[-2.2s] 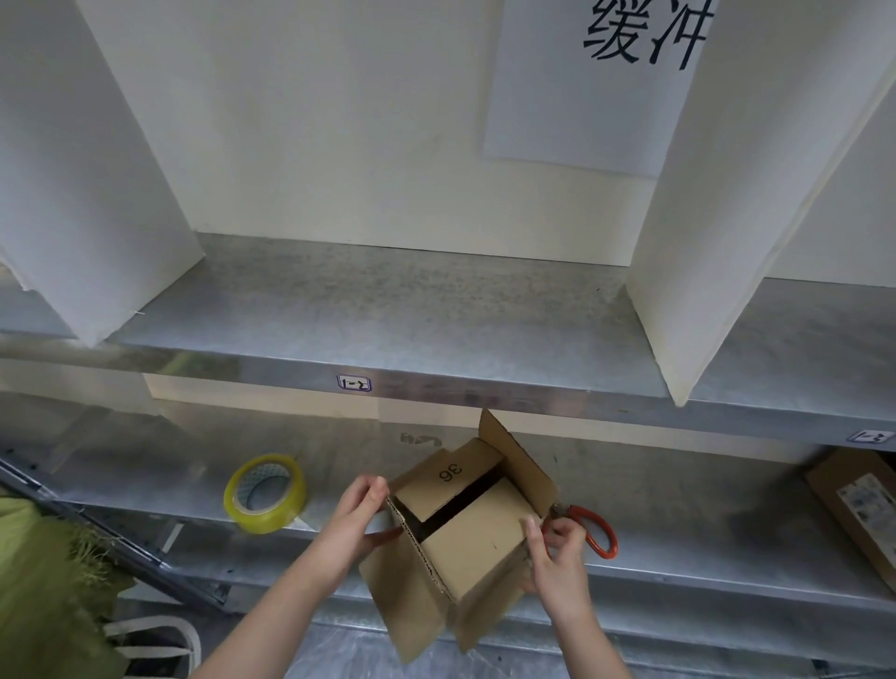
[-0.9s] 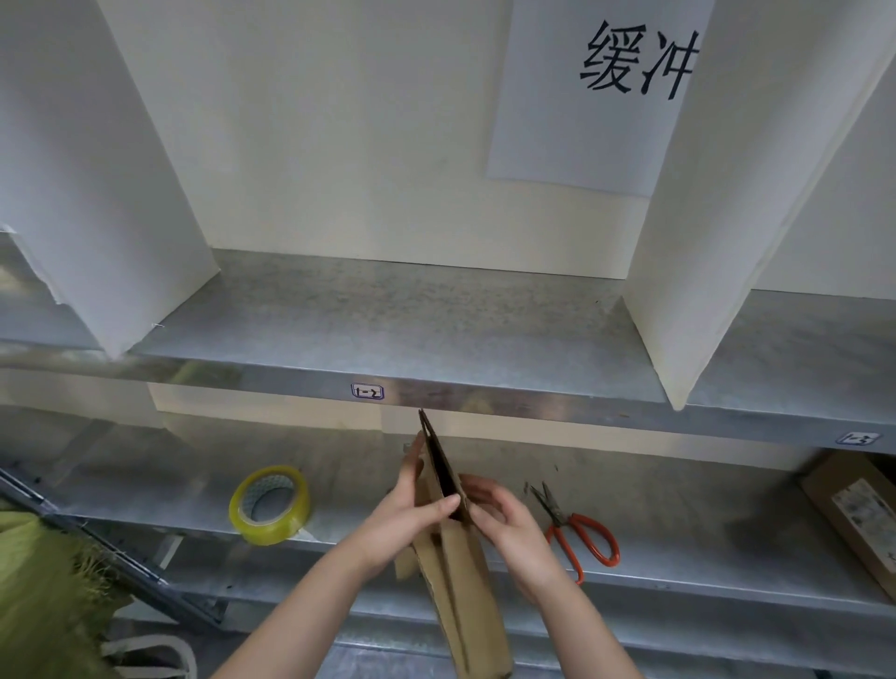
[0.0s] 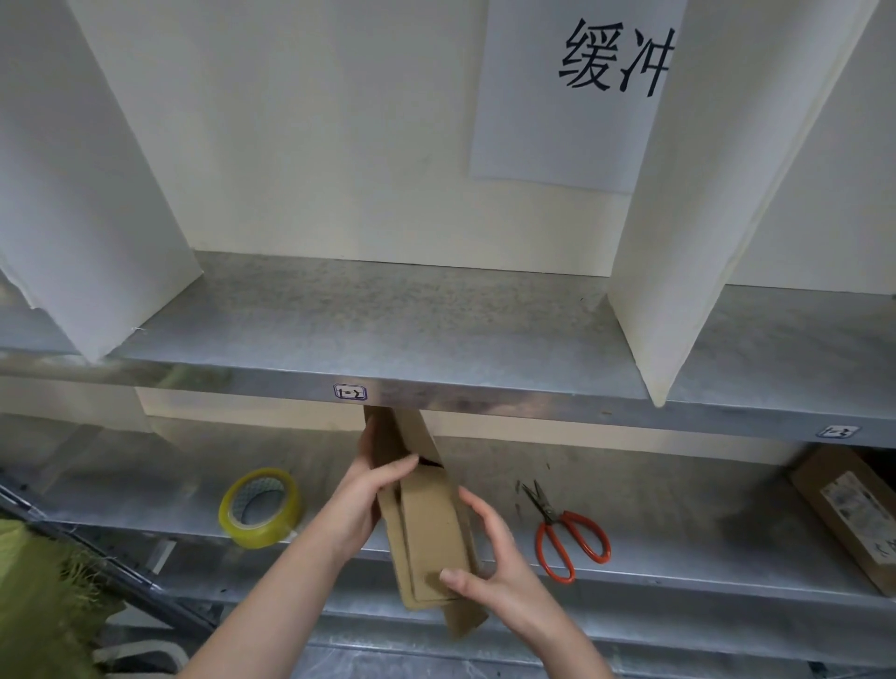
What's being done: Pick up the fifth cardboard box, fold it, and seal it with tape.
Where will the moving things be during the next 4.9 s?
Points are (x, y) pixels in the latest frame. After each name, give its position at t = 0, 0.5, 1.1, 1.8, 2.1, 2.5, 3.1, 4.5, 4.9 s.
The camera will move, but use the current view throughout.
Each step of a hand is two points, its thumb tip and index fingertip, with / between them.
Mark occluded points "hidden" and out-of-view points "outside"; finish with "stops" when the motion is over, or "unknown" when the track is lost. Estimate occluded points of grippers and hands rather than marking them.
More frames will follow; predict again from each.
small brown cardboard box marked 36: (426, 518) (440, 508) (444, 498) (476, 493) (477, 498) (468, 503) (466, 510) (474, 500) (476, 498)
left hand: (424, 459)/(397, 417) (420, 475)/(402, 412) (403, 491)/(392, 404) (412, 472)/(396, 414) (416, 451)/(410, 439) (407, 495)/(420, 448) (418, 516)/(412, 444) (418, 523)/(397, 467) (402, 496)/(398, 444)
right hand: (431, 574)/(456, 489) (454, 587)/(468, 493) (493, 525)/(503, 476) (533, 478)/(548, 452) (535, 485)/(539, 445) (506, 514)/(544, 460) (514, 530)/(525, 462) (537, 508)/(543, 495) (532, 489)/(549, 463)

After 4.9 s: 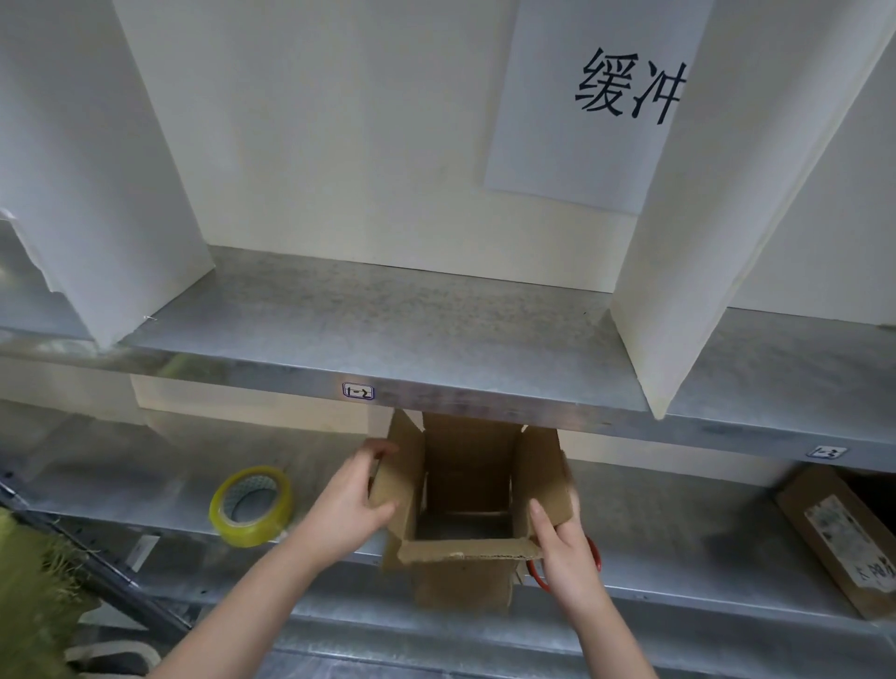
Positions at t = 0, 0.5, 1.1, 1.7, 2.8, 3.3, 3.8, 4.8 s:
small brown cardboard box marked 36: (472, 504) (460, 506) (452, 511) (432, 499) (427, 516) (434, 515) (454, 501) (452, 499)
left hand: (399, 499)/(397, 447) (401, 479)/(410, 411) (381, 457)/(420, 420) (416, 436)/(409, 414) (411, 436)/(416, 422) (373, 405)/(387, 407) (396, 520)/(421, 446) (406, 467)/(393, 432)
right hand: (528, 497)/(545, 473) (521, 499)/(533, 467) (515, 520)/(511, 477) (519, 515)/(510, 482) (463, 499)/(482, 447) (476, 515)/(489, 462) (490, 516)/(503, 460) (508, 536)/(497, 478)

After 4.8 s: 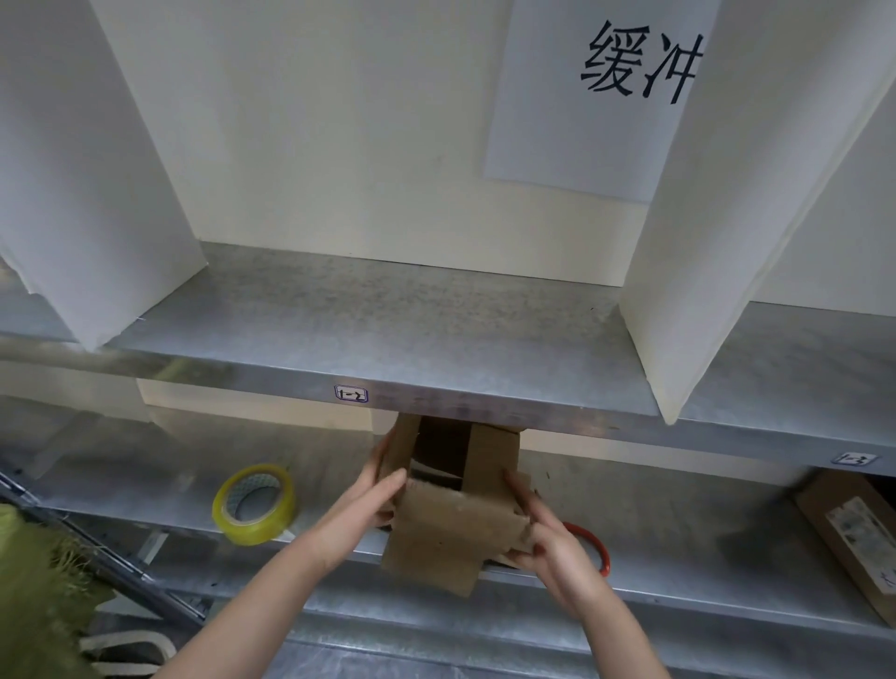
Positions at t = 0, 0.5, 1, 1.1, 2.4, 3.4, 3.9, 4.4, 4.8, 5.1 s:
small brown cardboard box marked 36: (454, 501) (432, 490) (433, 500) (429, 499) (451, 506) (428, 531) (435, 525) (434, 532) (437, 525) (436, 525)
left hand: (405, 469)/(394, 432) (364, 453)/(377, 443) (382, 461)/(381, 425) (373, 456)/(369, 418) (398, 490)/(357, 442) (412, 509)/(389, 450) (404, 478)/(377, 426) (402, 491)/(384, 437) (391, 483)/(401, 457) (380, 524)/(404, 467)
right hand: (512, 539)/(501, 479) (497, 474)/(479, 440) (441, 480)/(445, 446) (446, 479)/(448, 451) (519, 537)/(549, 462) (464, 508)/(478, 452) (513, 511)/(493, 474) (505, 581)/(488, 492) (484, 528)/(488, 502) (483, 516)/(487, 494)

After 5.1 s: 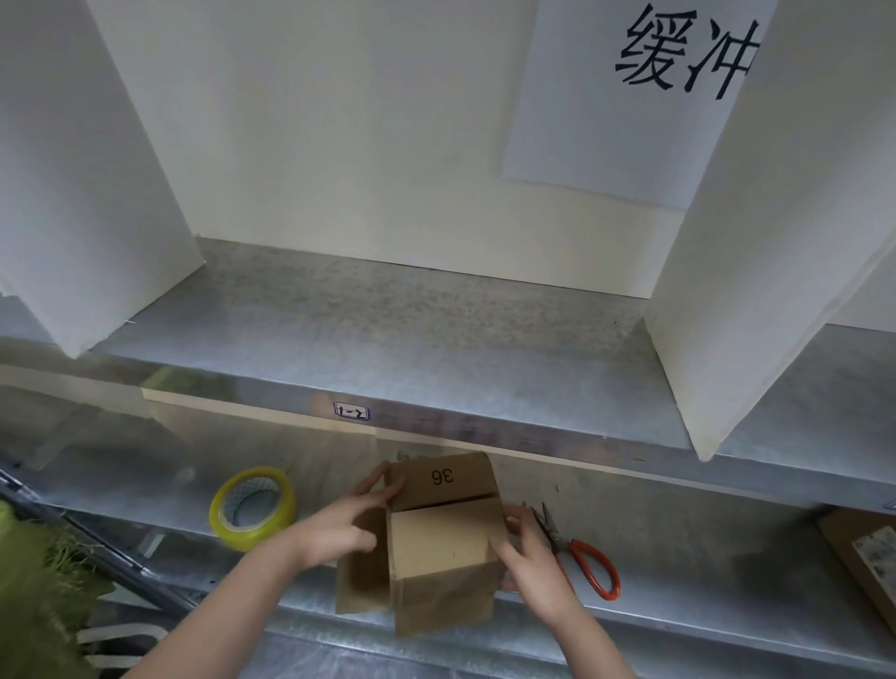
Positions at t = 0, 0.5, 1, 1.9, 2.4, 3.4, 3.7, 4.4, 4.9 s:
yellowish roll of packing tape: (252, 508) (252, 508) (252, 508) (252, 508) (252, 508) (249, 504) (229, 530) (406, 480) (421, 474)
left hand: (380, 539)/(408, 479) (415, 523)/(423, 487) (417, 514)/(422, 477) (434, 533)/(413, 495) (306, 540)/(296, 502) (294, 525)/(292, 526) (290, 531)/(287, 537) (429, 479)/(430, 474) (445, 470)/(457, 471)
right hand: (488, 534)/(493, 511) (474, 518)/(487, 475) (470, 513)/(482, 479) (440, 523)/(455, 470) (442, 524)/(452, 476) (439, 523)/(449, 474) (440, 522)/(451, 474) (446, 520)/(456, 474) (453, 534)/(453, 470)

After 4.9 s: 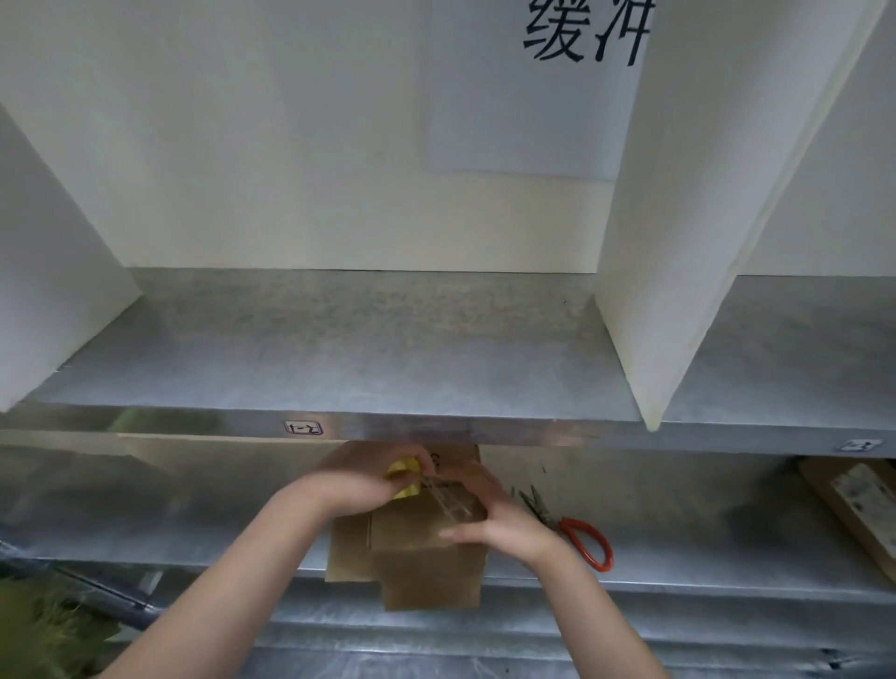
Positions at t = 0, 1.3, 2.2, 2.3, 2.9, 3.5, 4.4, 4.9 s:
yellowish roll of packing tape: (396, 476) (409, 464) (431, 473) (433, 473) (430, 469) (347, 475) (286, 524) (294, 524)
left hand: (422, 469)/(434, 468) (432, 479)/(423, 448) (454, 480)/(441, 459) (454, 478)/(443, 450) (446, 466)/(427, 453) (372, 498)/(368, 448) (317, 525)/(318, 488) (330, 528)/(326, 489)
right hand: (436, 531)/(430, 468) (491, 484)/(497, 492) (475, 507)/(471, 511) (474, 504)/(491, 511) (446, 519)/(468, 460) (443, 518)/(458, 460) (448, 520)/(455, 465) (453, 522)/(464, 466)

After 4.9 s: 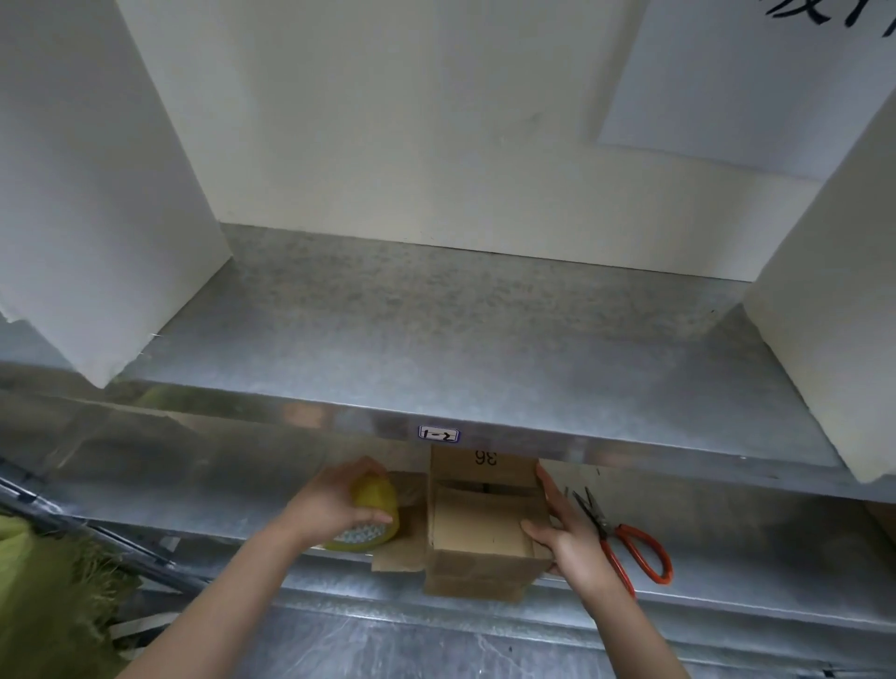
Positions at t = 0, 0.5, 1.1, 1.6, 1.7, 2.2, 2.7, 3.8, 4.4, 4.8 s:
red-handled scissors: (622, 539) (622, 539) (620, 544) (622, 594) (580, 607) (386, 613) (401, 579) (584, 613) (576, 527) (590, 538)
right hand: (522, 525)/(534, 466) (582, 540)/(587, 500) (649, 573)/(644, 545) (629, 651)/(649, 614) (580, 658)/(598, 611) (356, 621)/(401, 599) (390, 578)/(404, 569) (573, 634)/(590, 593) (579, 541)/(587, 516) (485, 530)/(515, 475)

